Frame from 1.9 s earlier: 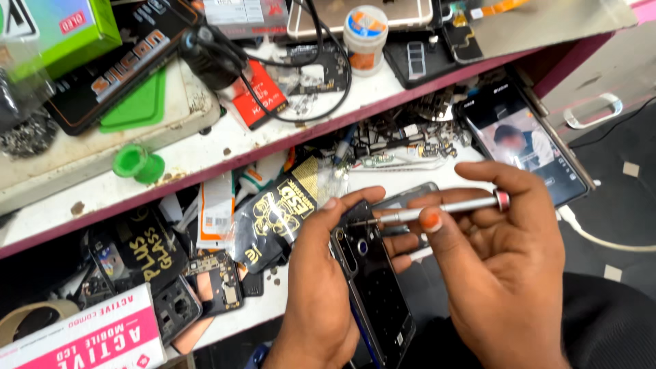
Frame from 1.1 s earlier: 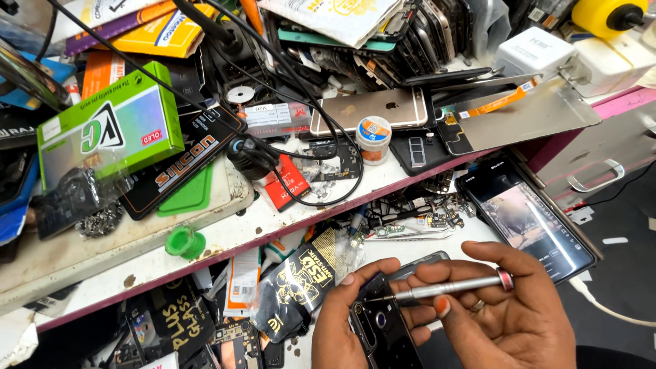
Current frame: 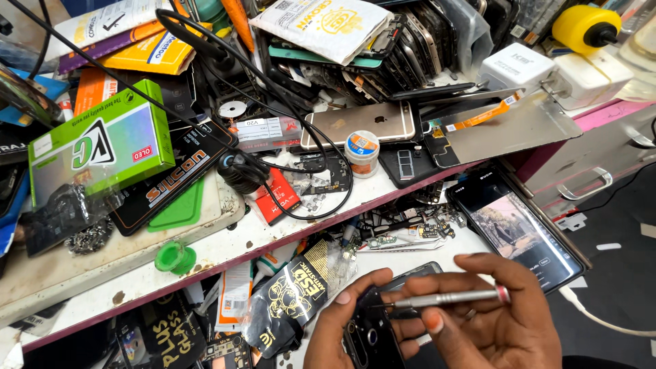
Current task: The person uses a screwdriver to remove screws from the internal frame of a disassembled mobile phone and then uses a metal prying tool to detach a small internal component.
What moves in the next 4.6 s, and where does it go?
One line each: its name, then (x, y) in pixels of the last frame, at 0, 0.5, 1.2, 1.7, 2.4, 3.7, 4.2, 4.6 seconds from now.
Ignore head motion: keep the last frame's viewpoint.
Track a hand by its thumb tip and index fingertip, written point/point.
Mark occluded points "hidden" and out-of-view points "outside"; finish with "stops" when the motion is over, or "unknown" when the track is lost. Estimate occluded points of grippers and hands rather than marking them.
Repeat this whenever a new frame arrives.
black and blue smartphone with its back cover off: (373, 334) (375, 336) (374, 339) (375, 334) (382, 362) stops
silver precision screwdriver with red cap: (443, 299) (447, 300) (447, 300) (447, 301) (447, 294) (448, 282) stops
left hand: (346, 286)/(380, 275) (345, 291)/(388, 272) (343, 293)/(387, 273) (345, 287)/(387, 277) (342, 290)/(389, 269) (341, 291)/(391, 276) stops
right hand: (436, 310)/(465, 265) (437, 301)/(472, 252) (437, 302)/(474, 253) (443, 295)/(476, 253) (435, 297)/(471, 248) (438, 289)/(463, 244) (437, 282)/(464, 244) (437, 283)/(464, 243)

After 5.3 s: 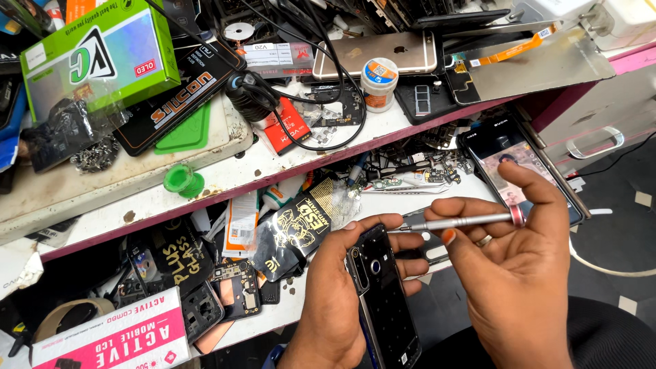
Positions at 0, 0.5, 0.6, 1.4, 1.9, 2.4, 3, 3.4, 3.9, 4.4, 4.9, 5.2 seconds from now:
black and blue smartphone with its back cover off: (383, 297) (375, 295) (367, 297) (396, 290) (410, 288) (407, 291) (408, 293) (409, 294) (409, 291) (404, 289) stops
silver precision screwdriver with red cap: (459, 221) (499, 223) (485, 237) hidden hidden (438, 241) (425, 247) (434, 234) (448, 225) (407, 248) (399, 279) (400, 272)
left hand: (350, 226)/(400, 220) (347, 213)/(392, 218) (359, 212)/(392, 227) (353, 217)/(382, 219) (388, 275)/(377, 247) (392, 278)/(378, 244) (392, 288)/(373, 251) (393, 288)/(378, 249) (393, 281)/(373, 246) (389, 279)/(372, 244) (387, 278)/(376, 243) (387, 274)/(376, 237)
right hand: (450, 234)/(502, 171) (500, 232)/(536, 165) (487, 231)/(475, 192) (403, 283)/(414, 302) (413, 259)/(422, 289) (441, 254)/(435, 228) (423, 256)/(414, 238) (435, 244)/(429, 229) (450, 232)/(445, 214) (431, 262)/(420, 252) (404, 267)/(400, 252) (397, 254)/(417, 251)

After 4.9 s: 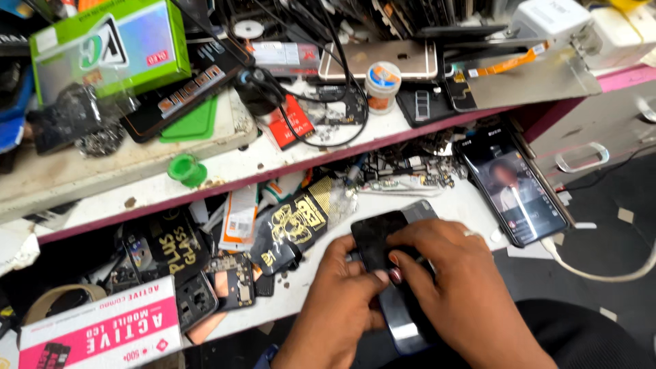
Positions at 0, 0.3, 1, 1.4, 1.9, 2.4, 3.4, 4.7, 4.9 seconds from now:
black and blue smartphone with its back cover off: (395, 283) (396, 283) (404, 268) (391, 267) (339, 281) (370, 285) stops
silver precision screwdriver with red cap: (397, 275) (396, 269) (550, 243) (535, 236) (503, 245) (493, 223) (436, 240) (421, 245) (425, 238)
left hand: (384, 274)/(373, 241) (384, 271)/(374, 236) (381, 262)/(371, 229) (363, 260)/(370, 224) (289, 214)/(376, 220) (320, 227)/(403, 229) (349, 235)/(391, 249) (371, 235)/(398, 255) (368, 234)/(394, 253)
right hand: (402, 263)/(398, 248) (394, 251)/(413, 249) (644, 195)/(524, 219) (606, 185)/(510, 214) (519, 189)/(478, 216) (457, 219)/(451, 210) (422, 245)/(426, 232) (404, 249)/(407, 242) (408, 243)/(411, 236)

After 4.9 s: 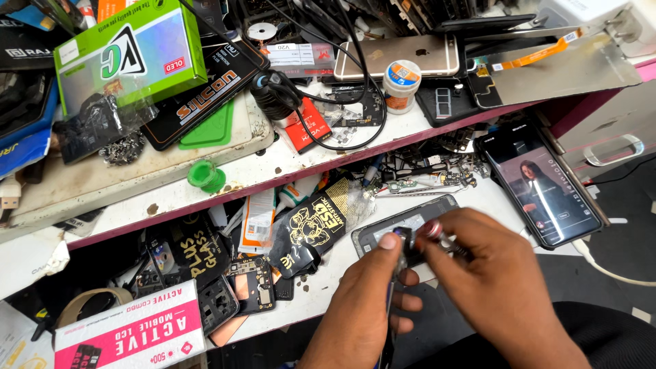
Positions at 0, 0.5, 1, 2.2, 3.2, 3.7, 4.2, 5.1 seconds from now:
black and blue smartphone with its back cover off: (393, 292) (384, 298) (381, 296) (409, 309) (399, 294) (412, 300) (411, 301) (406, 298)
silver precision screwdriver with red cap: (445, 241) (475, 194) (477, 191) (498, 277) (532, 256) (555, 243) (551, 257) (525, 261)
metal tweezers (prying tool): hidden hidden hidden hidden (538, 207) (508, 219) (494, 232) (491, 247)
left hand: (386, 237)/(413, 256) (358, 224)/(392, 246) (357, 224)/(391, 248) (383, 252)/(456, 264) (355, 232)/(429, 242) (359, 233)/(427, 250) (371, 235)/(423, 250) (390, 242)/(423, 240)
right hand: (427, 246)/(430, 239) (461, 199)/(468, 183) (466, 193)/(473, 188) (474, 272)/(466, 224) (508, 208)/(485, 188) (478, 231)/(480, 218) (468, 236)/(473, 229) (462, 245)/(467, 235)

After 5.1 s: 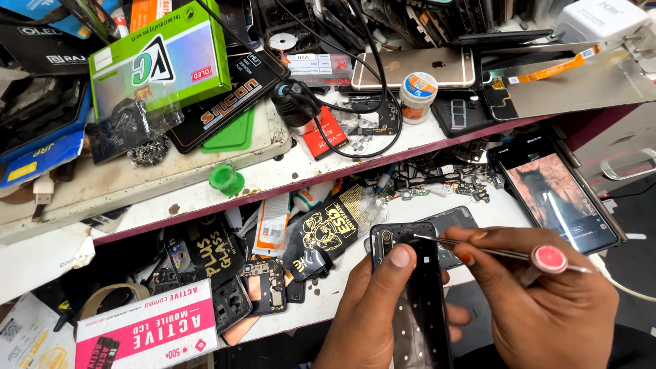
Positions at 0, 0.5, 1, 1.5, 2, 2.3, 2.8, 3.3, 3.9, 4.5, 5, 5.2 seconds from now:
black and blue smartphone with its back cover off: (415, 301) (418, 302) (379, 292) (401, 305) (419, 316) (416, 317) (417, 319) (422, 320) (429, 326) (424, 326) (423, 328) (433, 329)
silver precision screwdriver with red cap: (536, 269) (542, 259) (503, 245) (535, 255) (523, 268) (524, 270) (487, 281) (520, 281) (558, 269) (556, 283) (515, 307) (563, 283)
metal tweezers (prying tool): (502, 253) (504, 245) (484, 236) (507, 244) (499, 255) (495, 258) (475, 272) (497, 269) (517, 255) (518, 267) (536, 303) (530, 272)
left hand: (400, 246)/(434, 245) (392, 238)/(451, 278) (332, 218)/(381, 237) (357, 229)/(420, 256) (418, 280)/(435, 261) (428, 312)/(436, 268) (431, 330)/(438, 283) (435, 331)/(449, 274) (438, 337)/(454, 278) (438, 336)/(458, 281) (442, 344)/(452, 295) (449, 347)/(461, 292)
right hand: (472, 251)/(477, 241) (473, 244)/(479, 236) (462, 238)/(458, 237) (470, 244)/(475, 236) (467, 255)/(471, 247) (468, 259)/(470, 251) (461, 276)/(452, 260) (469, 275)/(461, 262) (486, 260)/(489, 253) (483, 271)/(482, 266) (474, 293)/(464, 278) (498, 279)/(489, 275)

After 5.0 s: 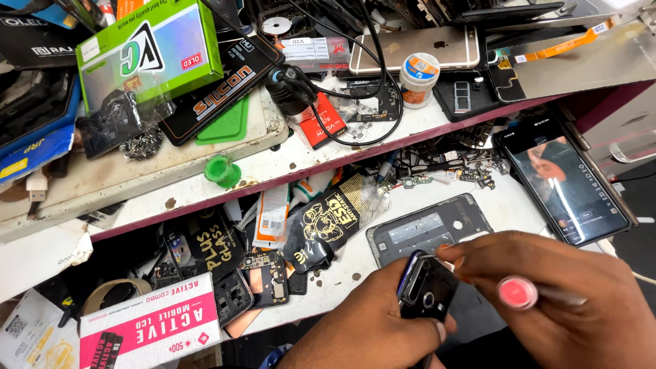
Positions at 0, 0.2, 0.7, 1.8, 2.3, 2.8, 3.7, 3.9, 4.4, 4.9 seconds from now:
black and blue smartphone with its back cover off: (422, 316) (432, 317) (428, 313) (431, 316) (389, 289) (382, 286) (379, 267) (369, 262) (380, 263) (368, 255)
silver precision screwdriver with red cap: (517, 294) (567, 269) (567, 274) (557, 252) (525, 226) (535, 217) (518, 213) (526, 209) (520, 204) (481, 214)
metal tweezers (prying tool): (538, 290) (534, 258) (533, 261) (518, 242) (501, 218) (497, 211) (476, 178) stops
left hand: (441, 332)/(452, 283) (449, 335)/(462, 280) (442, 331)/(454, 271) (439, 335)/(464, 279) (380, 239)/(412, 240) (328, 212)/(392, 220) (334, 219)/(385, 213) (335, 223)/(372, 212) (378, 243)/(381, 220) (362, 237)/(372, 214)
right hand: (474, 280)/(464, 265) (499, 266)/(489, 262) (494, 268)/(486, 252) (483, 249)/(484, 240) (480, 224)/(473, 224) (483, 214)/(486, 201) (503, 220)/(507, 178) (520, 224)/(524, 180) (507, 212)/(526, 173) (462, 222)/(453, 203)

